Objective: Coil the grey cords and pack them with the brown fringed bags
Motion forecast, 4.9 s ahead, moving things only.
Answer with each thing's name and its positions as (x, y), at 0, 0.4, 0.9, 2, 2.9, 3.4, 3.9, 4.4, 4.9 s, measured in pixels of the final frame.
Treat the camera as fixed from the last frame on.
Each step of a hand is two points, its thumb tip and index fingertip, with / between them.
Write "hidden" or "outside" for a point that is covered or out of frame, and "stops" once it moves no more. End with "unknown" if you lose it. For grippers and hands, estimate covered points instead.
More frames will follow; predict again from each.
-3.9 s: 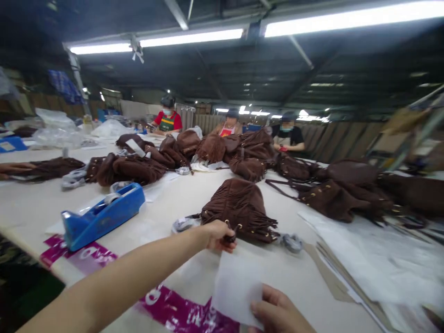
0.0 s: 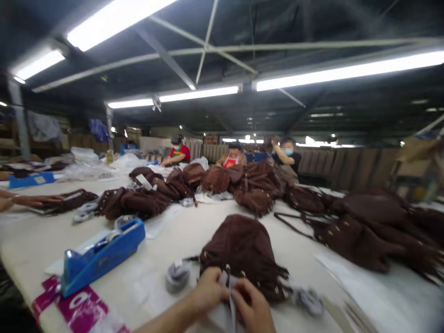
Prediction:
brown fringed bag: (240, 254) (243, 246) (243, 245) hidden hidden hidden (242, 250) stops
white wrapping paper piece: (228, 291) (227, 293) (231, 298) hidden hidden hidden (236, 298) (241, 300) (241, 302)
left hand: (236, 279)/(232, 280) (225, 283)/(226, 284) (242, 285)/(237, 293) unknown
right hand: (228, 284)/(229, 287) (233, 285)/(234, 289) (233, 288)/(240, 292) unknown

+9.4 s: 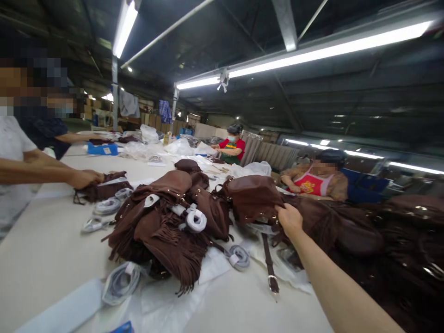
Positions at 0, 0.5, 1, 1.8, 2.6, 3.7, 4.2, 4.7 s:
brown drawstring bag: (311, 222) (334, 248) hidden hidden hidden hidden hidden hidden
right hand: (278, 207)/(275, 209) (388, 271)/(385, 271) unknown

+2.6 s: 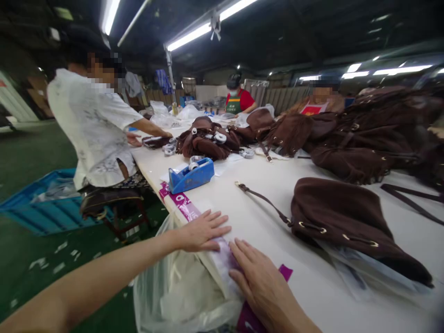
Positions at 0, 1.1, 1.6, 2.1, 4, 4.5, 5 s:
brown drawstring bag: (343, 222) (343, 222) (343, 222) (343, 222) hidden (348, 209) (348, 209)
translucent plastic sleeve: hidden hidden hidden hidden hidden outside (369, 332)

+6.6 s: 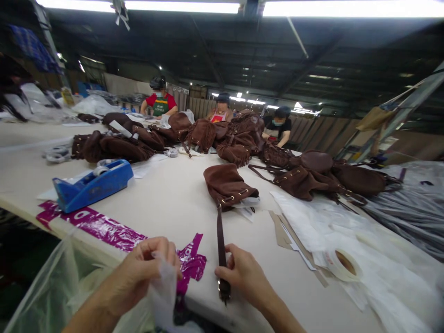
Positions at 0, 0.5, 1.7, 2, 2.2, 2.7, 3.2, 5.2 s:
brown drawstring bag: (228, 186) (223, 189) (220, 191) (222, 189) (222, 189) (223, 189) (227, 188) (232, 184)
translucent plastic sleeve: (164, 296) outside outside (186, 332) (185, 330) (186, 319) (197, 308) (219, 265)
left hand: (170, 267)/(156, 270) (184, 329)/(181, 326) (185, 327)/(181, 326) (188, 319)/(188, 325) (191, 306)/(190, 323) (196, 286)/(196, 307) (204, 284)/(205, 303) (220, 260)/(217, 273)
right hand: (220, 273)/(220, 261) (204, 282)/(202, 265) (188, 290)/(194, 258) (191, 291)/(195, 256) (191, 289)/(195, 258) (194, 296)/(195, 266) (201, 262)/(204, 268) (218, 246)/(225, 261)

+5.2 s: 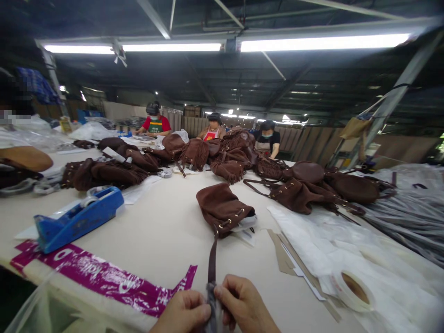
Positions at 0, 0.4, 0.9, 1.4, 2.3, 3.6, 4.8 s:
translucent plastic sleeve: (213, 310) (211, 313) (211, 291) (218, 271) (228, 270) (266, 240) (241, 226)
left hand: (213, 304)/(212, 320) (212, 289)/(210, 307) (213, 263)/(204, 271) (217, 237)/(213, 242) (221, 234)/(228, 235) (243, 232)/(248, 238) (240, 222)/(240, 233)
right hand: (211, 285)/(220, 303) (210, 276)/(221, 297) (213, 263)/(223, 279) (218, 233)/(224, 245) (225, 293)/(225, 298) unknown

